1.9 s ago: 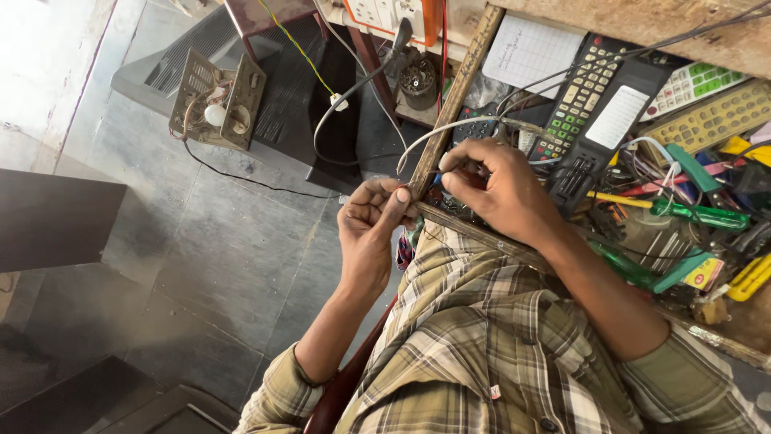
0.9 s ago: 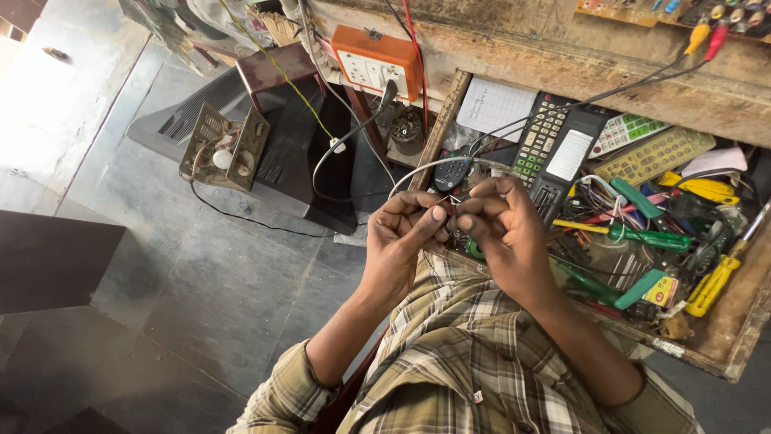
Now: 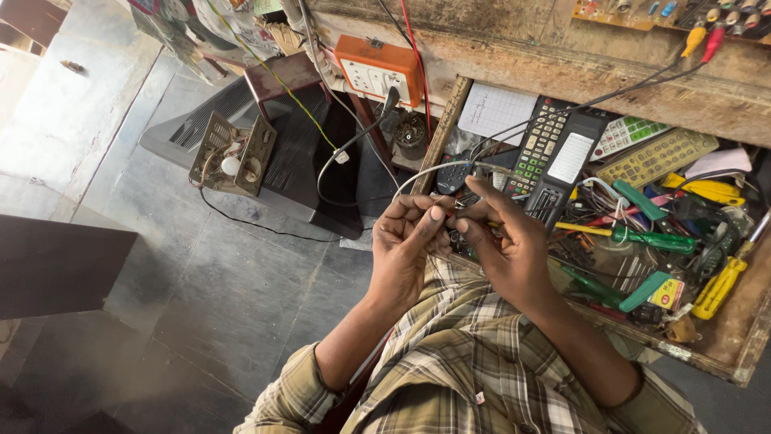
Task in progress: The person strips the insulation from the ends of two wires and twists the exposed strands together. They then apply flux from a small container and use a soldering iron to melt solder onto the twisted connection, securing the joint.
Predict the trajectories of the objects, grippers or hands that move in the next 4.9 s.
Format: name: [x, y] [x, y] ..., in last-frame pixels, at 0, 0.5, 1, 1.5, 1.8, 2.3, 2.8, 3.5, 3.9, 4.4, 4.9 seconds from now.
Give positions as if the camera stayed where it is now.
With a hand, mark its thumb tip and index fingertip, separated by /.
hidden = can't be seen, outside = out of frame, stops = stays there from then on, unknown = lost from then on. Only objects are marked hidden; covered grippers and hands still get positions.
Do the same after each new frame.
left hand: [433, 211]/[435, 207] [434, 212]/[432, 206] [436, 215]/[434, 210] [429, 211]/[431, 207] [417, 210]/[417, 205] [435, 220]/[437, 216] [464, 245]/[463, 235] [450, 241]/[454, 237] stops
right hand: [463, 225]/[471, 180] [463, 225]/[469, 190] [463, 224]/[466, 211] [463, 223]/[466, 203] [463, 224]/[467, 202] [468, 218]/[478, 181] [473, 215]/[479, 183] [483, 205]/[493, 171] [485, 203]/[492, 173] [487, 204]/[486, 180] [488, 210]/[485, 180]

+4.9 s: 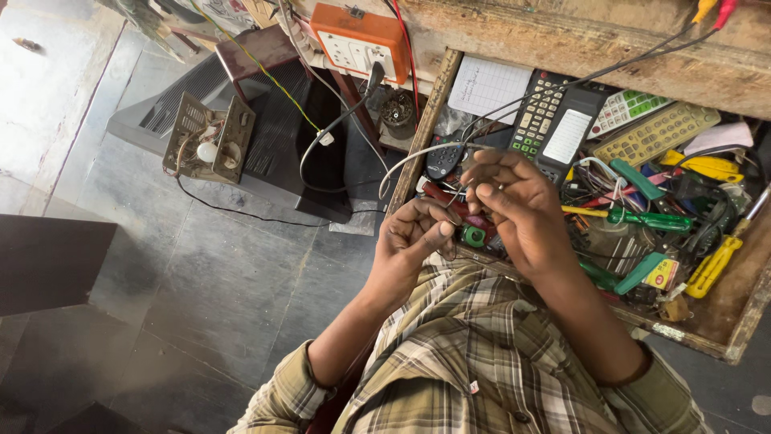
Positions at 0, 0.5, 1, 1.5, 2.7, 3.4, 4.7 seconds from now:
short thin black wire: [454, 201] [453, 199] [452, 202] [453, 202] [449, 219] [451, 228] [450, 235]
left hand: [448, 226]/[448, 222] [443, 223]/[444, 218] [443, 223]/[445, 220] [442, 223]/[444, 219] [430, 200]/[433, 193] [443, 211]/[446, 200] [446, 212]/[447, 200]
right hand: [482, 189]/[479, 158] [465, 195]/[468, 170] [462, 192]/[469, 179] [466, 190]/[471, 184] [471, 216]/[488, 176] [460, 214]/[481, 188] [459, 215]/[481, 189]

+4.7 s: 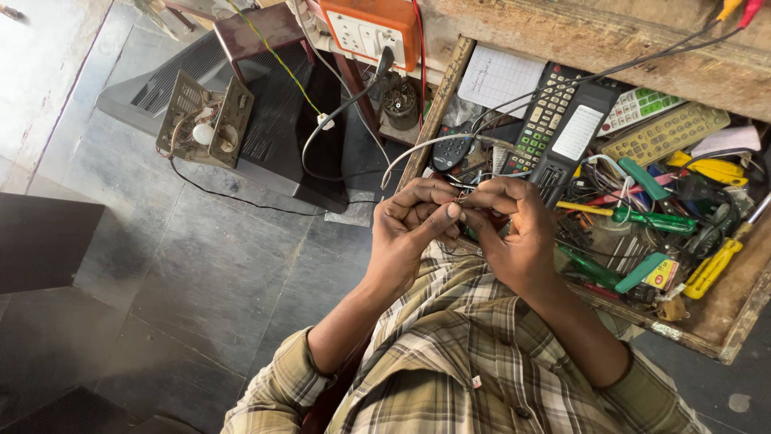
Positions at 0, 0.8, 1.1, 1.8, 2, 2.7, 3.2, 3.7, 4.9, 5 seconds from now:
short thin black wire: [455, 231] [450, 238] [449, 239] [449, 247] [449, 249] [451, 244] [451, 247] stops
left hand: [453, 207]/[454, 196] [451, 207]/[453, 204] [450, 208]/[452, 203] [457, 218]/[453, 211] [456, 220]/[455, 213] [454, 209]/[451, 202] [455, 213]/[457, 205] [454, 215]/[456, 208] [463, 225]/[466, 216] [460, 226]/[467, 215]
right hand: [464, 211]/[489, 186] [469, 200]/[470, 184] [470, 205]/[465, 188] [472, 207]/[467, 190] [476, 209]/[469, 191] [492, 207]/[466, 193] [462, 214]/[454, 199] [466, 211]/[467, 201] [486, 210]/[476, 205] [493, 208]/[484, 196]

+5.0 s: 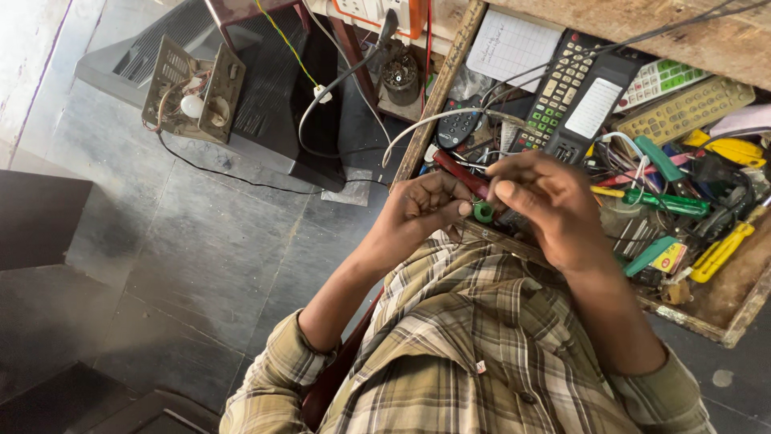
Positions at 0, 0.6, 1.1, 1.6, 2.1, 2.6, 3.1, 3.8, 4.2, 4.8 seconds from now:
long thin black wire: [284, 189] [284, 190] [286, 188] [286, 189] [284, 191] [284, 191] [286, 189] [289, 188] [292, 187] [300, 186]
right hand: [502, 191]/[492, 178] [482, 205]/[480, 192] [482, 206]/[483, 196] [487, 206]/[482, 194] [495, 214]/[461, 198] [484, 204]/[481, 190] [490, 207]/[493, 181] [491, 209]/[492, 176] [494, 205]/[495, 186] [493, 212]/[491, 200]

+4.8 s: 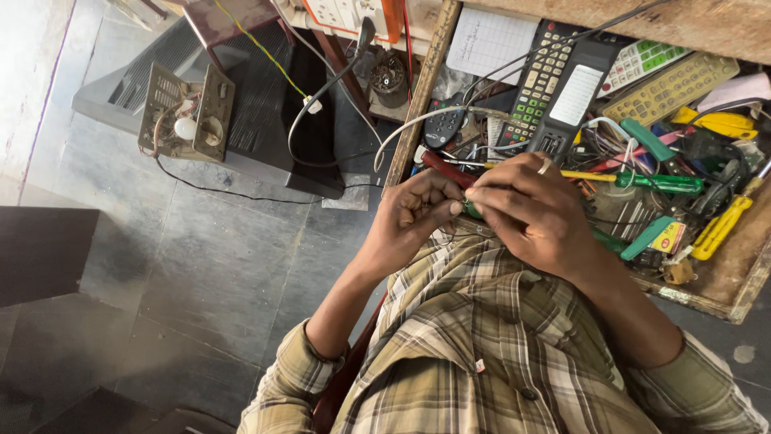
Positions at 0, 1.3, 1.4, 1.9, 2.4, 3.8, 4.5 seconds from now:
right hand: [477, 207]/[472, 196] [486, 203]/[480, 188] [483, 202]/[477, 185] [486, 206]/[474, 194] [472, 212]/[476, 204] [481, 195]/[474, 171] [479, 211]/[459, 199]

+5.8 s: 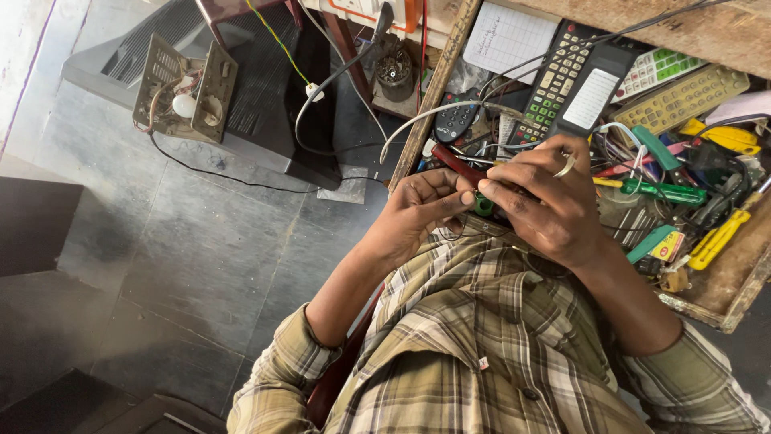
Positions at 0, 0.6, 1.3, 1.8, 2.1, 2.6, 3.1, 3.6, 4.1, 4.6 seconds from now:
right hand: [495, 191]/[482, 184] [487, 197]/[491, 193] [493, 197]/[490, 179] [495, 197]/[482, 187] [486, 202]/[482, 190] [486, 200]/[488, 197] [500, 191]/[501, 170] [481, 205]/[481, 189] [505, 195]/[511, 192] [477, 214]/[478, 199]

